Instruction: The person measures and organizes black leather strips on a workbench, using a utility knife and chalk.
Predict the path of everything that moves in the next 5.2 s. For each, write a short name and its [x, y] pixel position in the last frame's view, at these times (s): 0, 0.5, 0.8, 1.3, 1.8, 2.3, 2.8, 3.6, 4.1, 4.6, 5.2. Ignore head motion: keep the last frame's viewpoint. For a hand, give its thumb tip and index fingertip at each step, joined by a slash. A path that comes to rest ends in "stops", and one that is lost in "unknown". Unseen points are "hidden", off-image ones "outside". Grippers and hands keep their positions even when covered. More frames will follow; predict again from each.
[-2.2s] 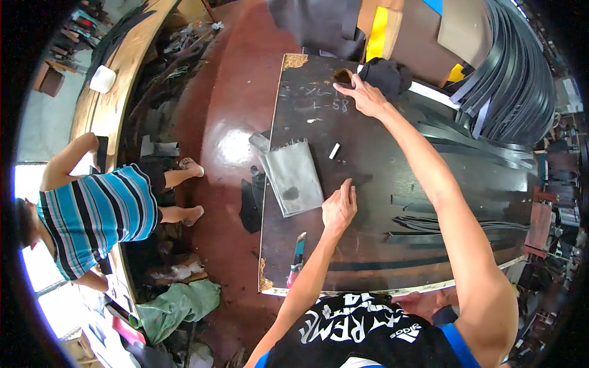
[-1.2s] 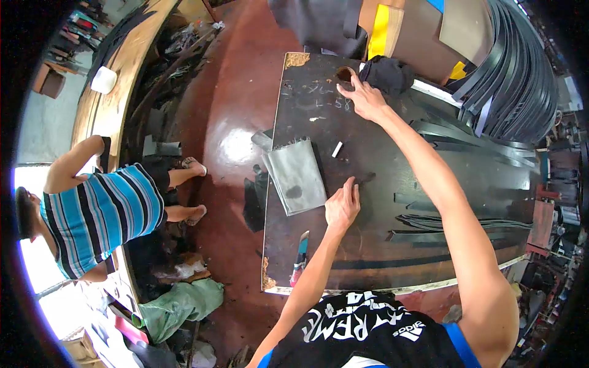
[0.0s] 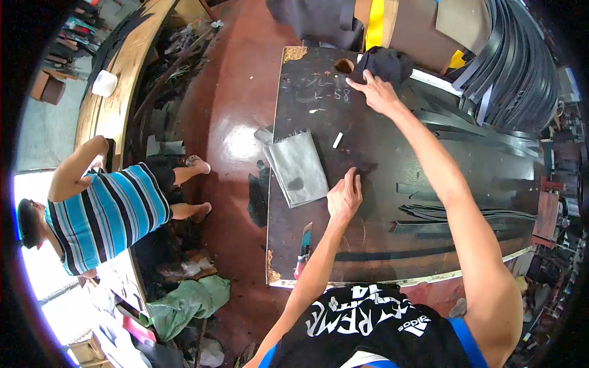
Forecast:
white chalk stick: [338, 140] [338, 140] [337, 138] [333, 79] [335, 81] [333, 85] [335, 81] [332, 86] [344, 82] [336, 76] [336, 133]
left hand: [356, 176]/[353, 168] [337, 144]/[334, 140] [338, 140]/[333, 134] [335, 80]/[332, 75] [337, 83]/[335, 79] [337, 85]/[335, 81] [340, 81]/[339, 77] [338, 85]/[337, 80] [348, 82]/[347, 78] [345, 75]/[344, 70] [338, 134]/[331, 123]
right hand: [371, 94]/[347, 82] [364, 100]/[358, 85] [365, 99]/[361, 86] [365, 101]/[362, 86] [366, 101]/[362, 86] [365, 101]/[362, 86] [365, 100]/[362, 85] [366, 100]/[365, 84] [366, 98]/[370, 79] [366, 97]/[369, 77] [423, 137]/[422, 126]

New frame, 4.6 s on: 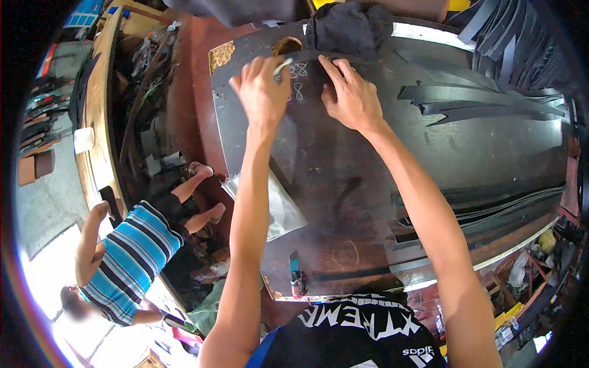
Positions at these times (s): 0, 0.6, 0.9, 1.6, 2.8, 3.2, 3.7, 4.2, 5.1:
white chalk stick: [283, 66] [294, 154] stops
bundle of black leather strips: [481, 212] [481, 212] [481, 212] [481, 212] [481, 212] [481, 212] [481, 212] [509, 196] [513, 199]
left hand: [285, 68]/[281, 61] [282, 177]/[267, 167] [274, 282]/[268, 276] [298, 279]/[285, 275] [388, 283]/[392, 278] [457, 256]/[463, 250] [475, 232]/[480, 222] [472, 235]/[475, 228] [480, 223]/[493, 214]
right hand: [327, 88]/[324, 58] [415, 159]/[412, 141] [502, 285]/[503, 282] [494, 258]/[493, 258] [492, 280]/[492, 277] [517, 228]/[522, 220] [523, 214]/[525, 206] [528, 211]/[527, 207] [534, 202]/[546, 190]

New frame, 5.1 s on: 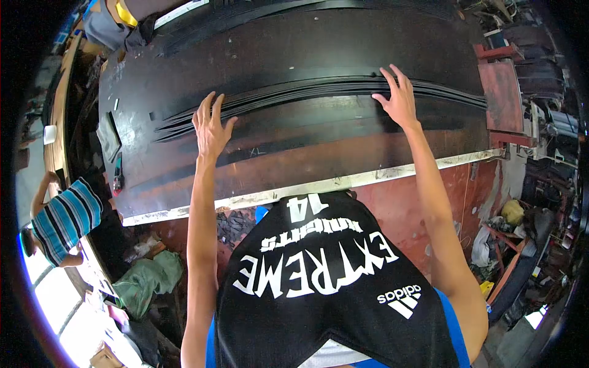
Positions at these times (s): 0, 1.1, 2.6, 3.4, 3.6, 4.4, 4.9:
bundle of black leather strips: [308, 89] [326, 106] [320, 170] [326, 166] [301, 169] [293, 170] [293, 170]
black leather strip marked L: [306, 126] [306, 126] [306, 126] [306, 126] [306, 126] [306, 126] [283, 121]
left hand: [233, 117]/[221, 94] [217, 127]/[217, 110] [176, 208]/[177, 193] [186, 204]/[187, 189] [191, 203]/[193, 188] [199, 153]/[194, 137] [193, 152]/[188, 143]
right hand: [376, 94]/[384, 68] [416, 93]/[421, 78] [413, 165]/[416, 152] [434, 162]/[431, 149] [418, 169]/[415, 149] [404, 119]/[407, 103] [395, 116]/[394, 105]

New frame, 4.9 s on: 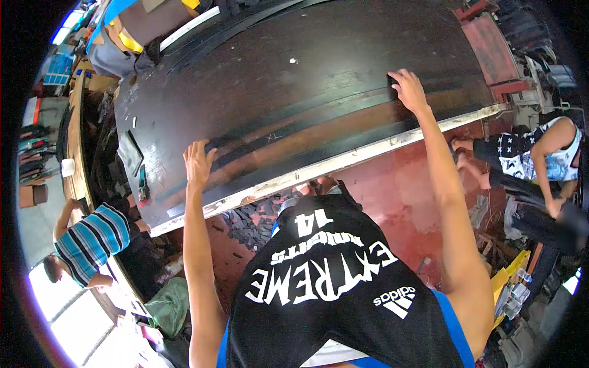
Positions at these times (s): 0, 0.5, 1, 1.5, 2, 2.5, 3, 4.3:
bundle of black leather strips: [308, 159] [308, 159] [308, 159] [323, 149] [314, 152] [341, 143] [398, 128] [459, 106]
black leather strip marked L: [294, 114] [322, 112] [313, 163] [320, 157] [314, 158] [332, 148] hidden hidden
left hand: [214, 148]/[208, 140] [166, 198]/[165, 196] [171, 225]/[171, 223] [176, 220]/[176, 213] [190, 213]/[188, 205] [221, 193]/[216, 178] [250, 186]/[247, 167] [467, 113]/[473, 101]
right hand: [394, 85]/[391, 75] [441, 85]/[438, 72] [451, 127]/[445, 109] [436, 125]/[431, 111] [435, 123]/[430, 114] [434, 119]/[429, 114] [433, 120]/[432, 111] [478, 122]/[482, 120]

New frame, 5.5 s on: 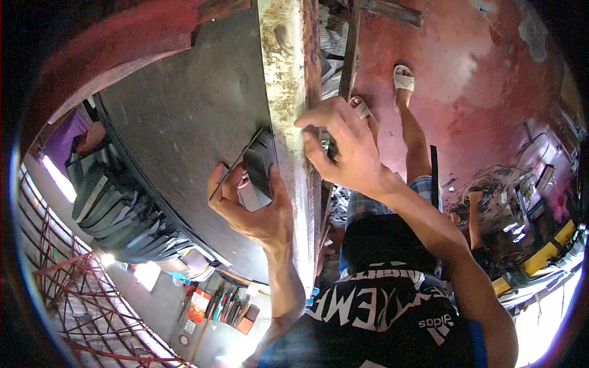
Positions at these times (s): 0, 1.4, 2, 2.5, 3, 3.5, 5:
bundle of black leather strips: [260, 170] [256, 165] [256, 161] [258, 169] [263, 166] [259, 165] [290, 262]
left hand: [274, 168]/[221, 167] [268, 158]/[209, 156] [273, 147]/[213, 143] [277, 156]/[208, 147] [263, 167]/[246, 170] [265, 159]/[245, 153] [345, 290]/[344, 287]
right hand: [308, 137]/[303, 121] [304, 137]/[303, 120] [305, 137]/[302, 122] [305, 138]/[303, 120] [307, 137]/[305, 119] [309, 133]/[305, 118] [295, 258]/[277, 259]

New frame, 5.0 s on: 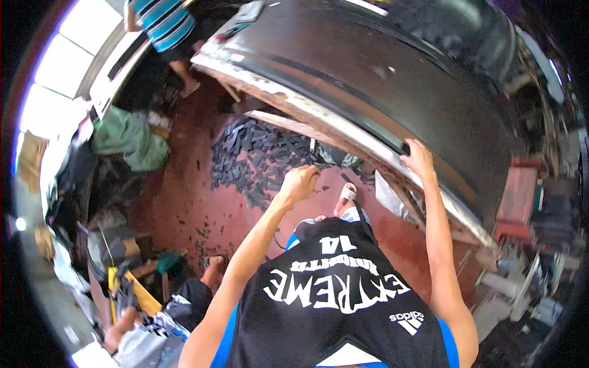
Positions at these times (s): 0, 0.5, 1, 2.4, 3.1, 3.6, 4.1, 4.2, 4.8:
bundle of black leather strips: [373, 128] [316, 95] [266, 67] [258, 64] [261, 56] [261, 61] [256, 68] [253, 70] [253, 81]
left hand: [316, 176]/[316, 174] [260, 119]/[260, 117] [252, 208]/[253, 207] [223, 168]/[226, 168] [230, 87]/[230, 82] [232, 69]/[231, 62] [224, 60]/[228, 52] [225, 54]/[229, 47] [237, 60]/[241, 58]
right hand: [402, 157]/[407, 139] [337, 95]/[343, 82] [260, 74]/[269, 64] [256, 68]/[263, 63] [257, 64]/[262, 58] [251, 68]/[257, 61] [245, 66]/[250, 57] [245, 68]/[247, 57] [248, 77]/[249, 64]

